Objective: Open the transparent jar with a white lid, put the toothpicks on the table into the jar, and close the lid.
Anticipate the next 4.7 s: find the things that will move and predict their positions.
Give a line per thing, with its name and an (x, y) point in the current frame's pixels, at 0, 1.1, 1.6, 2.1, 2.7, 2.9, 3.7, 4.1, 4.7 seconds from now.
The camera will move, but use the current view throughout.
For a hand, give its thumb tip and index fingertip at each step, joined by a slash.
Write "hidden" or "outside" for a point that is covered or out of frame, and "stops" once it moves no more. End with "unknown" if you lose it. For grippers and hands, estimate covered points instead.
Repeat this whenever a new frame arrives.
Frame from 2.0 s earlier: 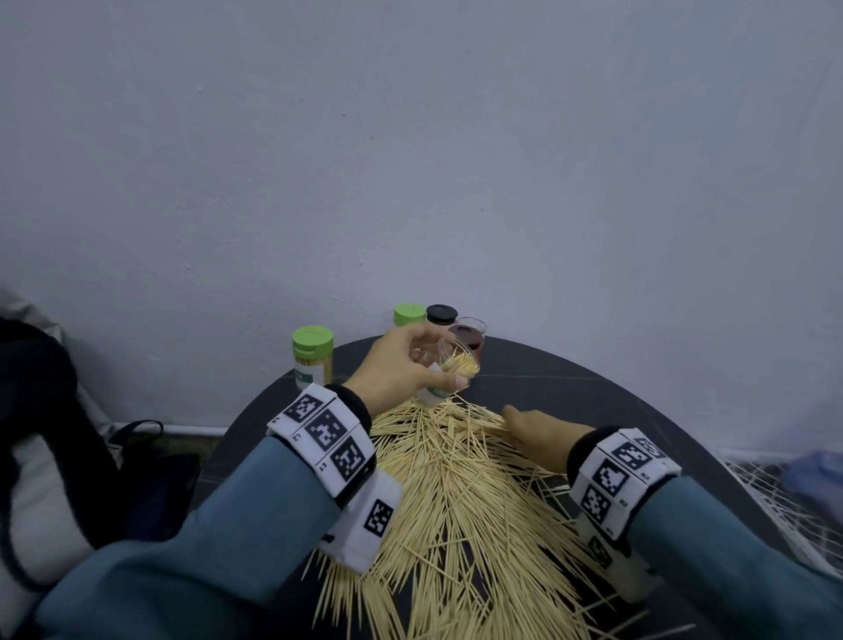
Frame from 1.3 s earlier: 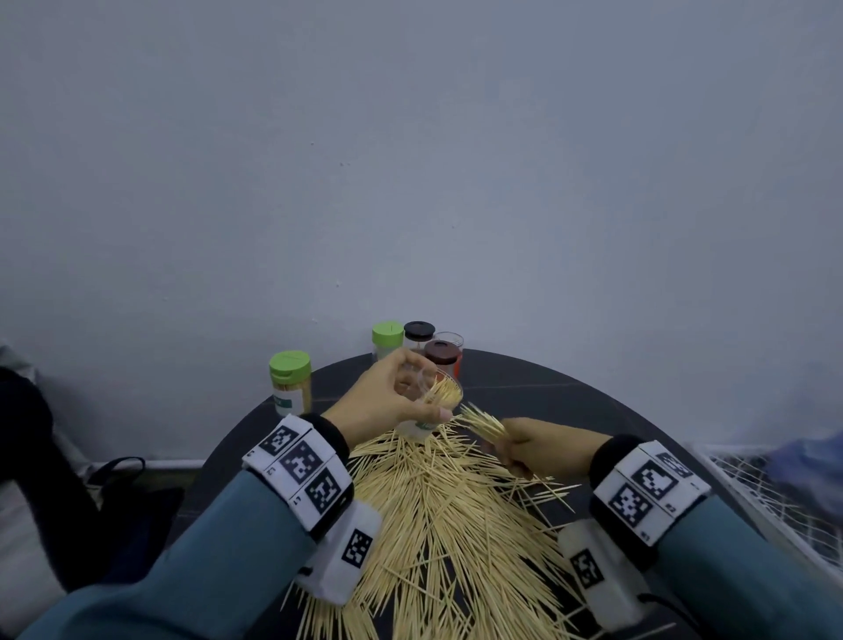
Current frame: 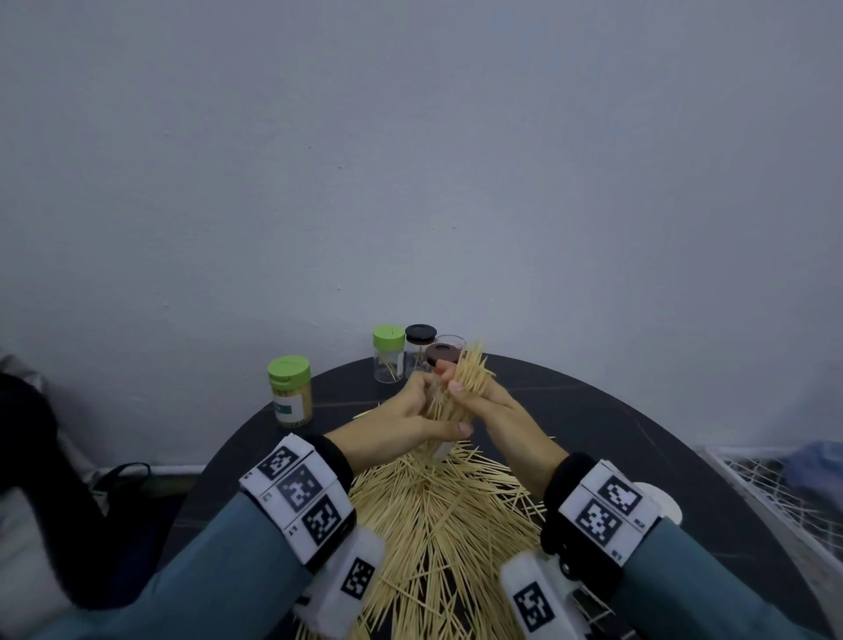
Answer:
transparent open jar: (440, 426) (443, 427) (429, 407) (426, 403) (369, 377) (346, 374) (342, 384) (353, 386) (406, 402)
bunch of toothpicks: (462, 381) (452, 406) hidden hidden hidden hidden hidden hidden hidden
bunch of toothpicks: hidden hidden hidden hidden hidden hidden (411, 416) (421, 406) (474, 379)
left hand: (469, 424)/(455, 381) (472, 435)/(464, 388) (457, 444)/(442, 381) (457, 439)/(438, 380) (394, 401)/(372, 354) (368, 399)/(350, 353) (362, 411)/(345, 362) (373, 411)/(358, 363) (424, 429)/(409, 380)
right hand: (447, 383)/(430, 369) (461, 372)/(441, 360) (446, 404)/(450, 397) (451, 401)/(462, 401) (418, 395)/(418, 384) (398, 436)/(407, 398) (411, 423)/(420, 424) (420, 408)/(419, 424) (465, 372)/(456, 373)

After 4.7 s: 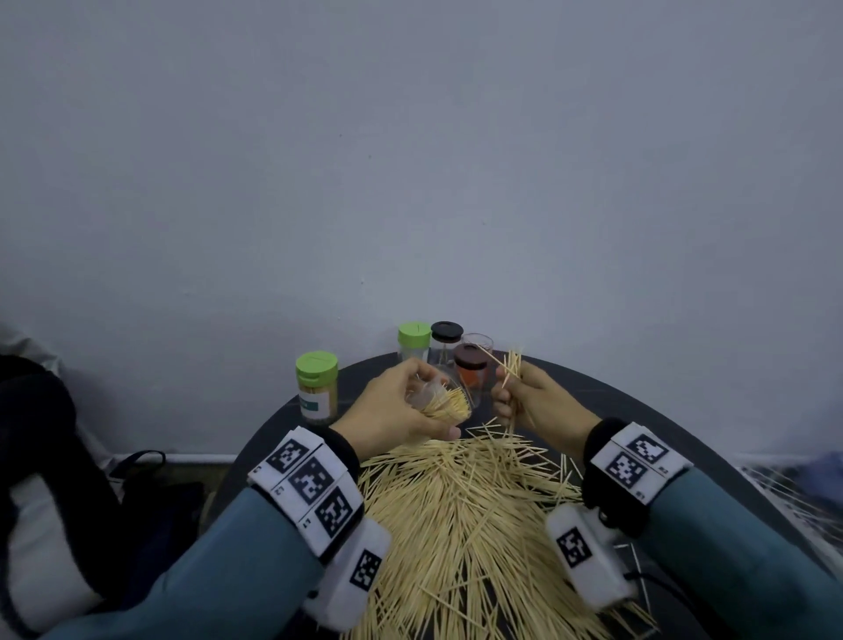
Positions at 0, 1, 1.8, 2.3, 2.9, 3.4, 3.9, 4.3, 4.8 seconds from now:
transparent open jar: (443, 405) (490, 447) (484, 443) (486, 438) (470, 420) (458, 408) (425, 400) stops
bunch of toothpicks: (511, 383) (529, 393) (505, 408) (499, 407) hidden hidden hidden hidden hidden
left hand: (463, 434)/(445, 381) (526, 443)/(505, 413) (518, 440)/(502, 410) (517, 435)/(506, 401) (498, 419)/(480, 388) (485, 409)/(466, 379) (449, 409)/(429, 371) stops
right hand: (501, 375)/(493, 376) (526, 380)/(511, 382) (504, 395)/(479, 381) (511, 382)/(477, 372) (498, 385)/(476, 357) (498, 387)/(475, 362) (480, 481)/(492, 427) (472, 474)/(490, 428) (472, 480)/(483, 457)

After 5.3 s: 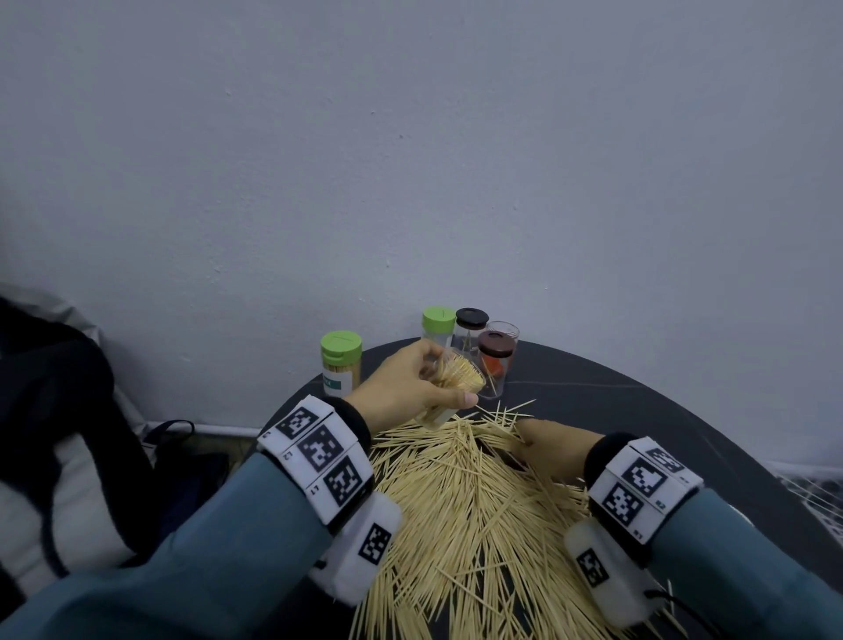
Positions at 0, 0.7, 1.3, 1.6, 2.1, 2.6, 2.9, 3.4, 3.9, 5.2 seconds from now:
transparent open jar: (450, 385) (473, 393) (485, 407) (495, 415) (512, 432) (508, 418) (509, 420) (500, 416) (498, 420) (498, 409)
bunch of toothpicks: (507, 433) (526, 420) (556, 392) (572, 376) (565, 371) (535, 380) (531, 386) (517, 387) hidden hidden
left hand: (479, 397)/(457, 359) (503, 408)/(482, 368) (515, 423)/(498, 382) (524, 432)/(507, 391) (539, 444)/(527, 401) (537, 422)/(528, 382) (537, 423)/(531, 378) (529, 414)/(516, 380) (524, 425)/(514, 387) (525, 441)/(514, 387)
right hand: (507, 438)/(511, 447) (520, 424)/(506, 434) (542, 385)/(534, 389) (561, 366)/(555, 364) (563, 350)/(555, 345) (533, 360)/(502, 360) (537, 361)/(501, 370) (533, 368)/(498, 359) (522, 368)/(500, 345) (521, 385)/(520, 387)

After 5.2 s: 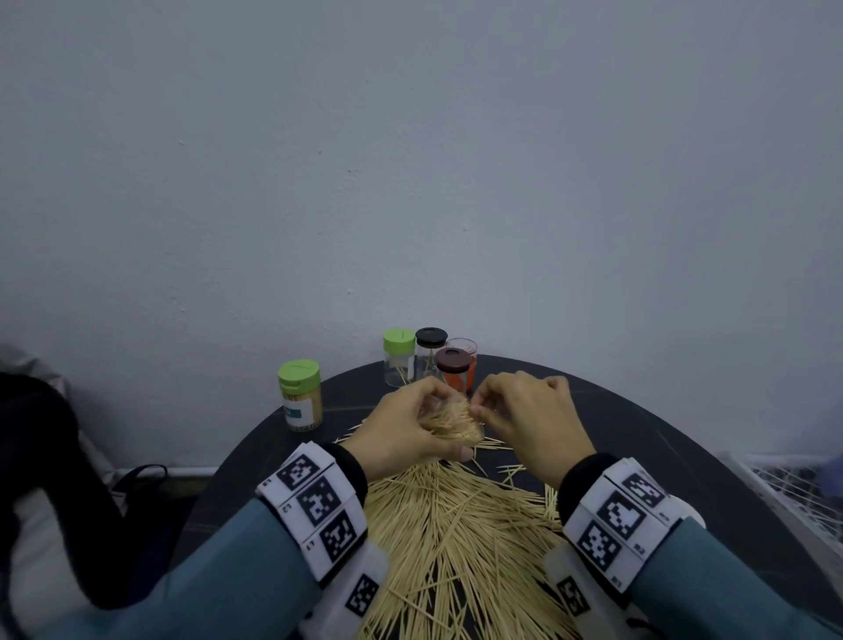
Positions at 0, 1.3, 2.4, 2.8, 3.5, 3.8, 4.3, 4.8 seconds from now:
transparent open jar: (447, 424) (415, 373) (444, 400) (441, 396) (448, 415) (456, 433) stops
bunch of toothpicks: hidden hidden (473, 465) (498, 458) (514, 392) (532, 355) (477, 381) (479, 397)
left hand: (472, 453)/(462, 400) (437, 389)/(417, 352) (470, 413)/(448, 368) (470, 408)/(448, 365) (474, 434)/(460, 390) (483, 452)/(470, 404) (485, 421)/(475, 395) (488, 429)/(481, 395)
right hand: (465, 398)/(466, 400) (469, 454)/(440, 419) (467, 469)/(474, 462) (481, 441)/(472, 450) (503, 382)/(500, 376) (521, 344)/(525, 335) (467, 375)/(443, 371) (495, 352)/(456, 382)

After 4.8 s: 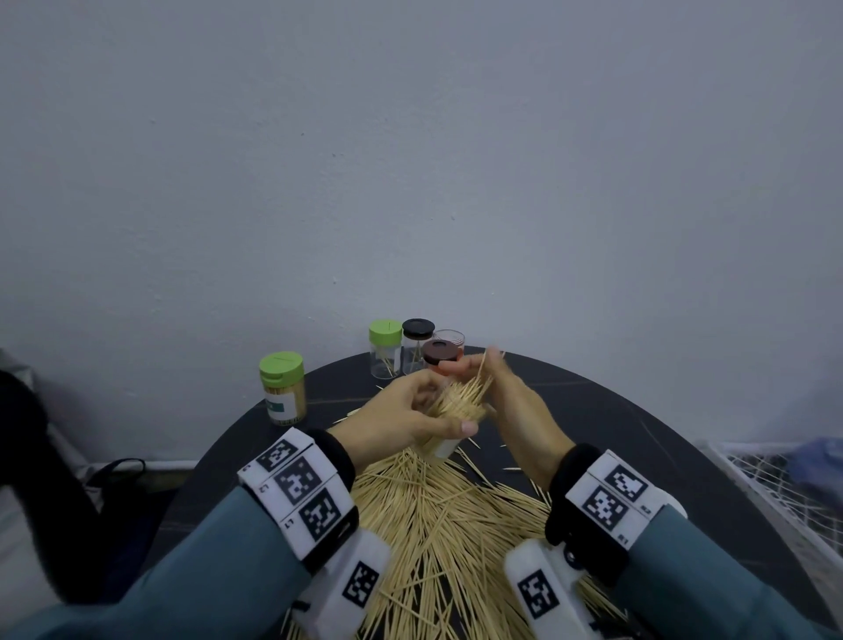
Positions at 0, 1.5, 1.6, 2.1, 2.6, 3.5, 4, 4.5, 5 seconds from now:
transparent open jar: (447, 422) (441, 416) (438, 418) (430, 407) (413, 371) (416, 374) (422, 380) (428, 397) (444, 426)
bunch of toothpicks: hidden hidden hidden hidden hidden hidden (461, 461) (492, 449) (522, 367)
left hand: (476, 423)/(470, 389) (466, 427)/(458, 388) (465, 429)/(456, 389) (458, 418)/(446, 378) (433, 375)/(415, 343) (437, 375)/(419, 344) (446, 380)/(426, 346) (457, 404)/(435, 364) (472, 446)/(460, 399)
right hand: (484, 346)/(444, 375) (466, 375)/(441, 361) (463, 383)/(436, 373) (470, 368)/(446, 372) (470, 419)/(468, 409) (424, 472)/(441, 446) (442, 451)/(448, 468) (476, 428)/(466, 434) (516, 345)/(508, 341)

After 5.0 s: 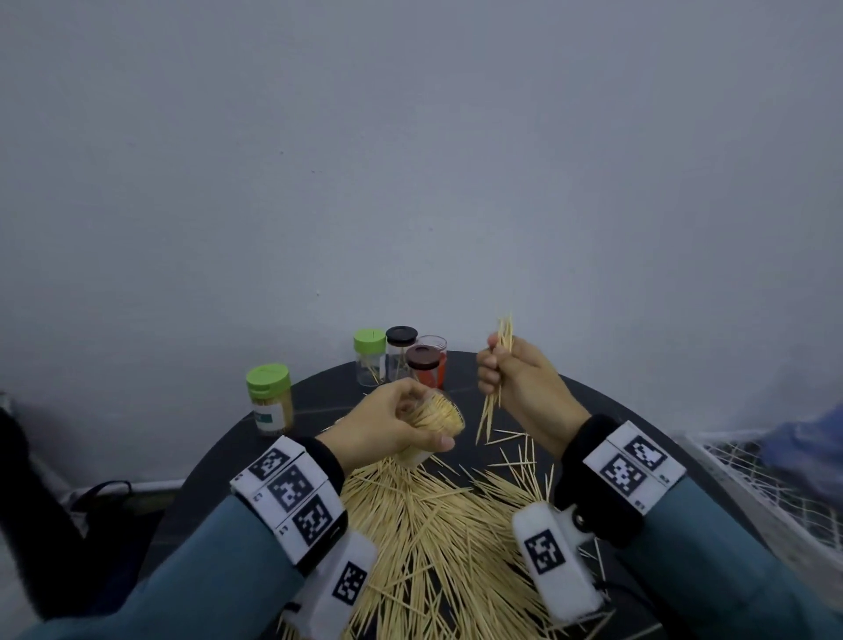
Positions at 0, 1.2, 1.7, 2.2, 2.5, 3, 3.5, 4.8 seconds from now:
bunch of toothpicks: (499, 367) (475, 378) (461, 386) (456, 401) (448, 396) (442, 395) hidden hidden
left hand: (455, 444)/(442, 401) (462, 427)/(457, 396) (465, 431)/(458, 402) (470, 438)/(465, 401) (460, 427)/(455, 393) (458, 428)/(453, 389) (450, 428)/(447, 386) (454, 437)/(447, 393)
right hand: (493, 346)/(485, 342) (482, 348)/(463, 364) (450, 374)/(429, 377) (472, 365)/(453, 347) (470, 360)/(420, 371) (452, 378)/(426, 360) (441, 386)/(419, 377) (436, 392)/(419, 389)

